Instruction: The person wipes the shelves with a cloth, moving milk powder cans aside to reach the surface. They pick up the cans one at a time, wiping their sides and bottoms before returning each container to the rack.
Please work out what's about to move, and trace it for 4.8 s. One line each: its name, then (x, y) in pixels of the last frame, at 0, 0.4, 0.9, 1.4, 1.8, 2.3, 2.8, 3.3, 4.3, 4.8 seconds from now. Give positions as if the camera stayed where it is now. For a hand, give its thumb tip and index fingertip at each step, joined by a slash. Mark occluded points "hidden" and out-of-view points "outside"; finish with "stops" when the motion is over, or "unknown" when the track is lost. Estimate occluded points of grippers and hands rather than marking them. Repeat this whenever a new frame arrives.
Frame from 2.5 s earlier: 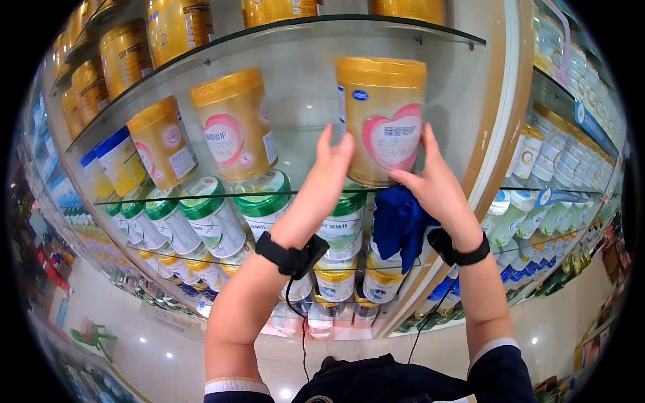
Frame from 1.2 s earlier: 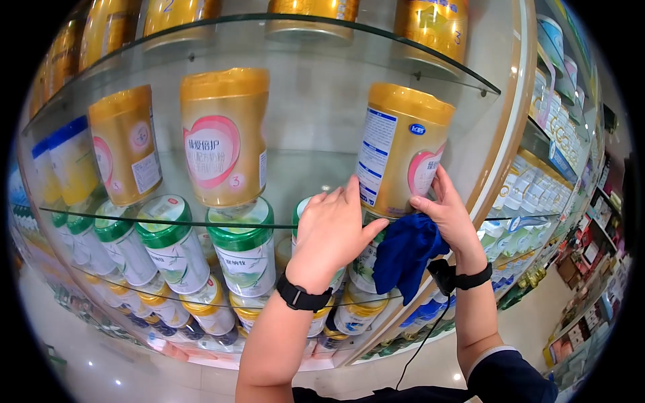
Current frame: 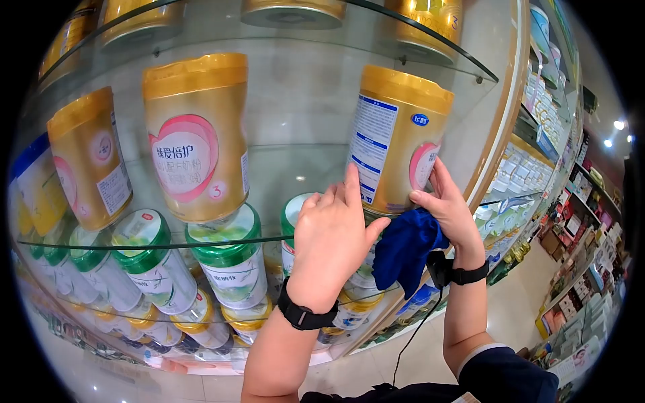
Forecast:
left hand: (380, 222)/(349, 167) (379, 219)/(347, 160) (381, 220)/(354, 161) (382, 220)/(354, 160) (380, 222)/(380, 158) (391, 222)/(359, 150) (383, 207)/(340, 155) (382, 204)/(337, 162) (382, 204)/(335, 162) (387, 204)/(344, 163)
right hand: (410, 192)/(424, 149) (409, 191)/(425, 148) (412, 192)/(429, 151) (415, 192)/(428, 151) (417, 191)/(426, 151) (418, 198)/(433, 155) (416, 203)/(425, 159) (419, 204)/(427, 158) (418, 203)/(426, 158) (423, 206)/(430, 161)

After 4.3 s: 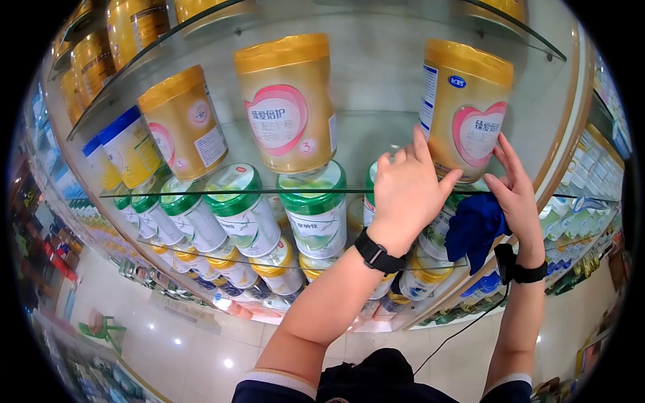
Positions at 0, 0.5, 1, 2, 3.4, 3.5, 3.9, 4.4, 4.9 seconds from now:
gold milk powder can with pink heart: (464, 109) (462, 108) (463, 112) (459, 111) (451, 102) (452, 102) (453, 103) (448, 106) (454, 102)
left hand: (454, 173)/(413, 128) (459, 173)/(420, 130) (453, 170)/(417, 131) (460, 179)/(415, 129) (445, 167)/(405, 127) (443, 166)/(403, 126) (443, 166)/(406, 127) (443, 169)/(406, 128) (440, 164)/(404, 131)
right hand: (489, 177)/(500, 134) (492, 181)/(503, 137) (490, 179)/(501, 135) (489, 171)/(485, 138) (484, 172)/(477, 133) stops

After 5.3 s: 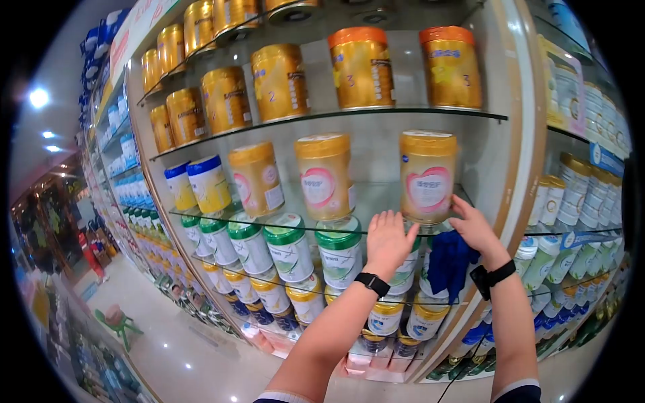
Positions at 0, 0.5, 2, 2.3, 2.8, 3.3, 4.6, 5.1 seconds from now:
blue cloth: (450, 263) (456, 286) (147, 253) (139, 203) (193, 137) (158, 139) (177, 149) (177, 134)
left hand: (414, 225)/(397, 213) (434, 281)/(425, 253) (136, 249)/(146, 230) (132, 220)/(134, 203) (142, 179)/(140, 170) (147, 170)/(145, 160) (147, 169)/(146, 160) (164, 131)/(175, 127)
right hand: (451, 221)/(453, 196) (458, 250)/(455, 231) (148, 256)/(148, 231) (137, 197)/(136, 183) (188, 139)/(195, 128) (154, 139)/(157, 128) (175, 152)/(176, 138) (169, 123)/(175, 128)

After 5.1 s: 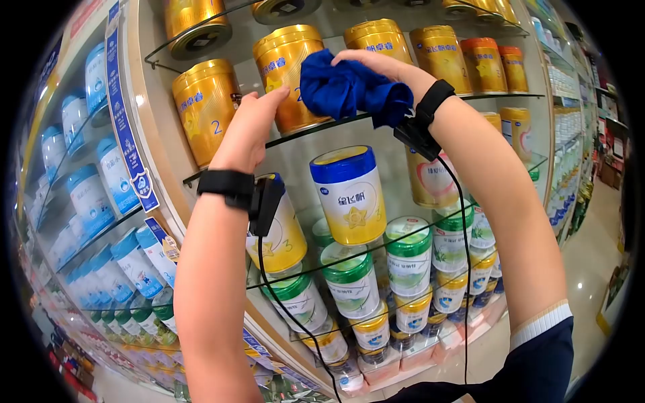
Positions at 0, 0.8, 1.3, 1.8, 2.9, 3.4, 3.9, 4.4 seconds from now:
blue cloth: (350, 89) (371, 109) (335, 334) (259, 367) (284, 126) (296, 141) (284, 127) (342, 107)
gold milk powder can with star and number 2: (290, 79) (277, 90) (230, 213) (213, 338) (190, 364) (205, 360) (210, 336) (227, 307)
left hand: (286, 84)/(263, 97) (291, 58)/(263, 56) (270, 306)/(219, 237) (235, 388)/(220, 348) (209, 395)/(200, 368) (215, 396)/(207, 362) (212, 388)/(207, 336) (220, 367)/(220, 331)
right hand: (328, 63)/(325, 79) (348, 62)/(336, 83) (334, 317)/(308, 211) (268, 352)/(234, 275) (298, 127)/(270, 127) (315, 121)/(285, 128) (292, 130)/(287, 117) (358, 119)/(348, 99)

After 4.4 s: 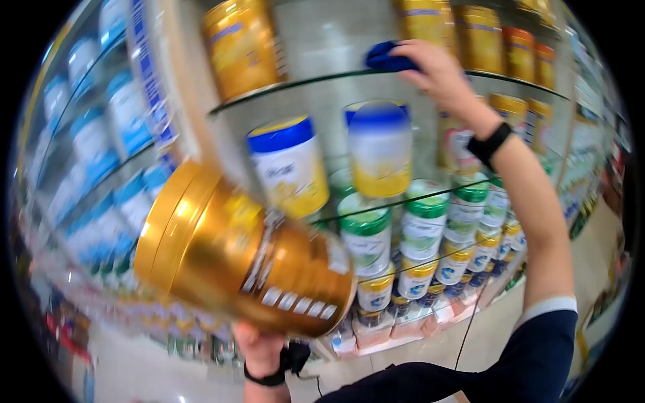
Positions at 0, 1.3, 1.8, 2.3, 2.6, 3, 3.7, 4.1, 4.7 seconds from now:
blue cloth: (389, 57) (429, 336) (434, 346) (413, 390) outside outside outside stops
gold milk powder can with star and number 2: (245, 252) (353, 288) (363, 301) (364, 327) (362, 351) (339, 371) (354, 362) stops
left hand: (237, 321)/(236, 279) (351, 344)/(334, 296) (368, 350)/(344, 314) (335, 362)/(338, 333) (325, 377)/(332, 353) (299, 394)/(310, 371) (314, 385)/(329, 362) stops
right hand: (404, 71)/(396, 51) (431, 305)/(395, 272) (436, 314)/(395, 292) (422, 360)/(400, 324) (404, 390)/(404, 344) outside/(384, 360) outside/(406, 352) stops

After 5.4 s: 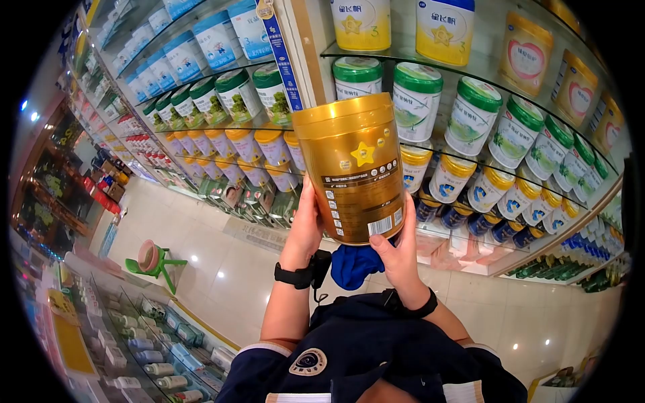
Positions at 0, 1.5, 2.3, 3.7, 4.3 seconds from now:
blue cloth: (356, 265) (410, 266) (417, 280) (405, 258) (412, 259)
gold milk powder can with star and number 2: (352, 169) (398, 167) (394, 180) (371, 170) (388, 171)
left hand: (305, 178)/(326, 165) (375, 186)/(353, 151) (361, 193)/(364, 162) (364, 194)/(333, 160) (371, 195)/(336, 158)
right hand: (370, 235)/(403, 190) (442, 207)/(410, 200) (439, 216)/(407, 207) (407, 220)/(418, 178) (426, 218)/(418, 183)

